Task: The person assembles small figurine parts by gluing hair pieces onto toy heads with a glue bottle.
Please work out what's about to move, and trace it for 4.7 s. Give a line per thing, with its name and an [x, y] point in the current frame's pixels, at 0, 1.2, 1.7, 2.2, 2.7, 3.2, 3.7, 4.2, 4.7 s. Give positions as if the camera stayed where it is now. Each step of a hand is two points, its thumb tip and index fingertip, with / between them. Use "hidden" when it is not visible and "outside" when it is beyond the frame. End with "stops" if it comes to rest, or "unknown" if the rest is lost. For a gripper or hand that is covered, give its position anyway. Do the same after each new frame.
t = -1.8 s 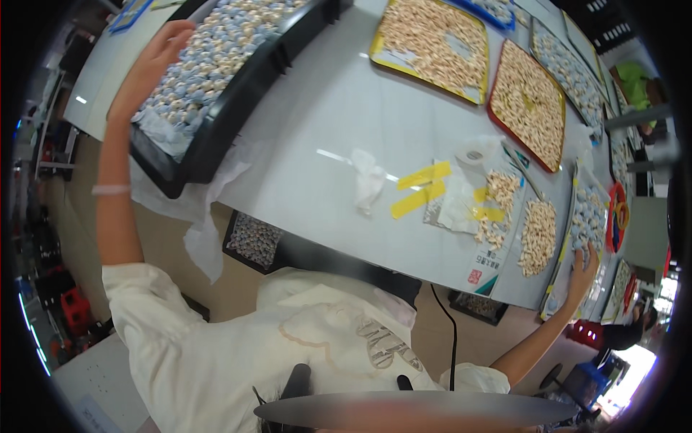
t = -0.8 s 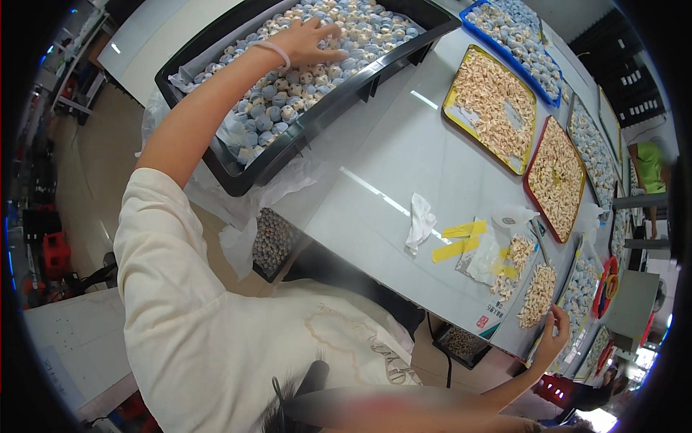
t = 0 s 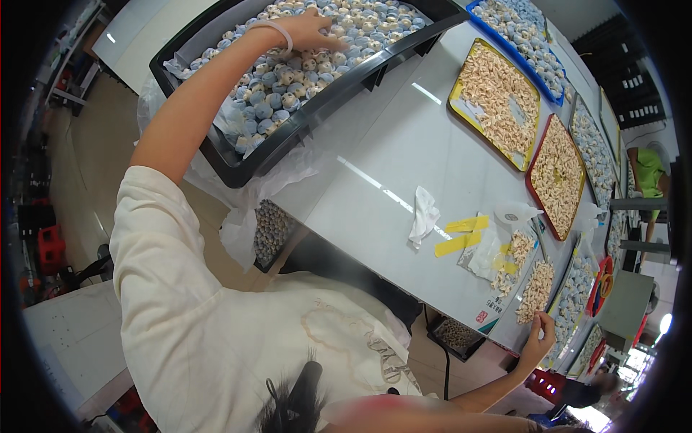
black plastic bin of doll heads: [303, 63] [303, 63] [301, 70] [307, 66] [323, 60] [333, 75] stops
left hand: [343, 48]/[323, 29] [328, 62]/[304, 66] [265, 111]/[255, 101] [316, 110]/[303, 88] [360, 104]/[339, 90] [328, 84]/[311, 65] [358, 93]/[334, 96] [335, 132]/[334, 110] [319, 73]/[305, 65]

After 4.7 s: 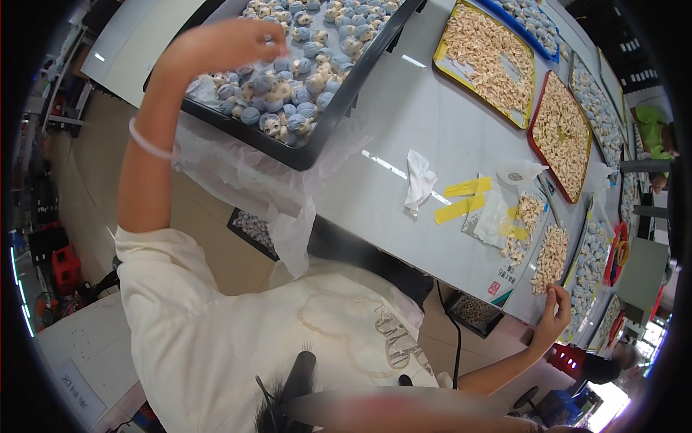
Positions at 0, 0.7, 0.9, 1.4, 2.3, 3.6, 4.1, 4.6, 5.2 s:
left hand: [285, 52]/[273, 47] [276, 35]/[265, 30] [263, 43]/[260, 41] [278, 55]/[273, 64] [256, 21]/[252, 22] [232, 66]/[216, 70] [234, 69]/[227, 71] [269, 54]/[262, 57] [290, 60]/[276, 71]

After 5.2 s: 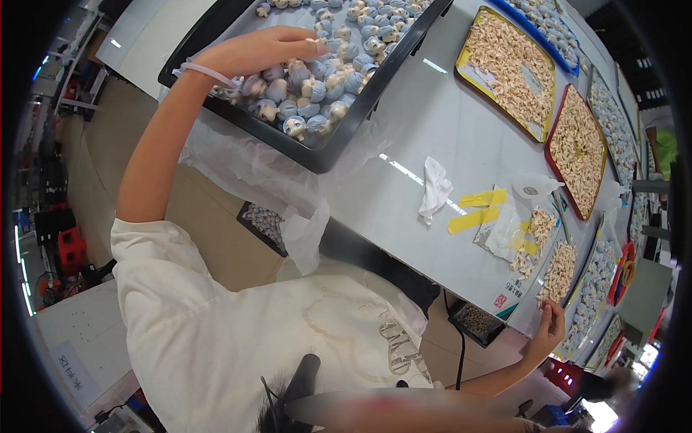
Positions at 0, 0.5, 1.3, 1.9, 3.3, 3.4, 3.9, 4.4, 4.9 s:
black plastic bin of doll heads: [318, 43] [318, 43] [318, 51] [338, 35] stops
blue-haired doll figurine: hidden hidden hidden [283, 59] [477, 256] [477, 254] [475, 247] stops
left hand: [319, 55]/[303, 65] [347, 84]/[349, 65] [328, 85]/[344, 63] [282, 65]/[303, 51] [473, 269]/[481, 249] [472, 267]/[481, 247] stops
right hand: [550, 307]/[548, 305] [549, 296]/[547, 294] [547, 303]/[546, 300] [551, 301]/[553, 297] [564, 275]/[570, 266] [561, 274]/[567, 265] [572, 285]/[574, 285] [572, 278]/[574, 270] [550, 274]/[549, 267]

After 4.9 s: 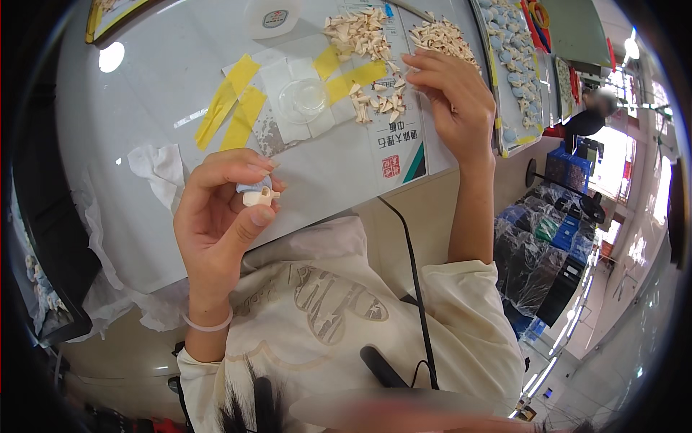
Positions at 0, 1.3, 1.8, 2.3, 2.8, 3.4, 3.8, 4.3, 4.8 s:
blue-haired doll figurine: [256, 191] [255, 191] [256, 190] [255, 192] [259, 189] [254, 196] [251, 190] [255, 222] [303, 242]
small cream plastic piece: hidden hidden hidden [492, 111] [430, 102] [271, 107] [307, 90] [305, 230] [319, 241]
left hand: [273, 210]/[256, 174] [270, 209]/[256, 175] [268, 208]/[254, 173] [271, 214]/[252, 175] [275, 216]/[250, 164] [276, 226]/[247, 164] [269, 223]/[249, 156] [260, 266]/[245, 184] [309, 256]/[290, 229]
right hand: [436, 79]/[426, 73] [441, 117]/[433, 101] [429, 83]/[417, 73] [496, 114]/[502, 105] [429, 108]/[441, 95] [305, 120]/[321, 104] [327, 88]/[333, 76] [310, 246]/[319, 204] [314, 243]/[340, 229]

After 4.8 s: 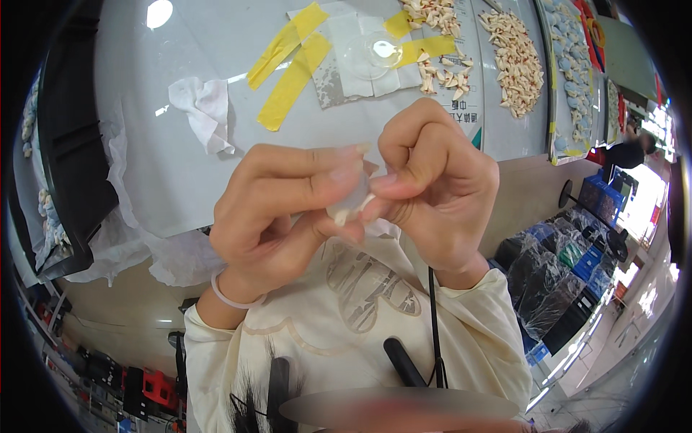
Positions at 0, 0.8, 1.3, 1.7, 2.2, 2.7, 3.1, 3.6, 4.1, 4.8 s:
blue-haired doll figurine: [348, 200] [305, 145] [302, 146] [300, 145] [294, 141] [288, 141] [289, 140] [306, 166] [339, 193] [353, 189]
small cream plastic piece: [367, 201] [327, 138] [321, 147] hidden hidden hidden hidden hidden hidden hidden
small cream plastic piece: hidden [439, 60] [491, 80] [467, 66] [444, 48] [374, 41] [389, 46] [365, 172] [360, 185] [368, 187]
left hand: [351, 219]/[338, 181] [321, 174]/[291, 118] [316, 177]/[298, 116] [305, 179]/[298, 112] [298, 165]/[302, 108] [292, 162]/[297, 107] [289, 161]/[297, 101] [298, 198]/[310, 124] [352, 230]/[336, 165] [340, 211]/[336, 127]
right hand: [360, 204]/[394, 191] [454, 62]/[454, 51] [482, 88]/[484, 64] [469, 74]/[468, 49] [450, 47]/[450, 26] [387, 40]/[392, 23] [403, 35]/[409, 24] [366, 183]/[387, 137] [353, 194]/[377, 179] [352, 233]/[372, 152]

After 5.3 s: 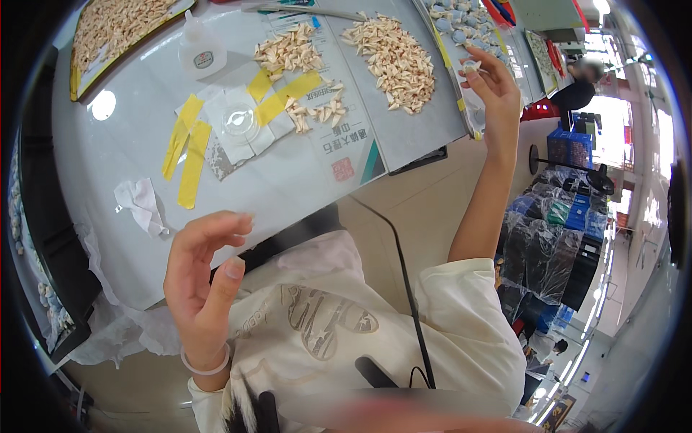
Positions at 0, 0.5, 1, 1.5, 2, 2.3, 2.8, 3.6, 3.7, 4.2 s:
blue-haired doll figurine: hidden hidden hidden [53, 351] [193, 336] [203, 246] [199, 227] [198, 229] [199, 228] [190, 224]
small cream plastic piece: hidden hidden [413, 56] [429, 51] [438, 57] [443, 63] [427, 68] [280, 93] [246, 109] [240, 112]
right hand: [471, 71]/[470, 51] [446, 58]/[441, 40] [423, 59]/[423, 50] [435, 51]/[434, 42] [442, 53]/[437, 45] [451, 62]/[450, 50] [431, 68]/[435, 55] [283, 87]/[280, 69] [250, 100]/[245, 84] [247, 102]/[240, 89]

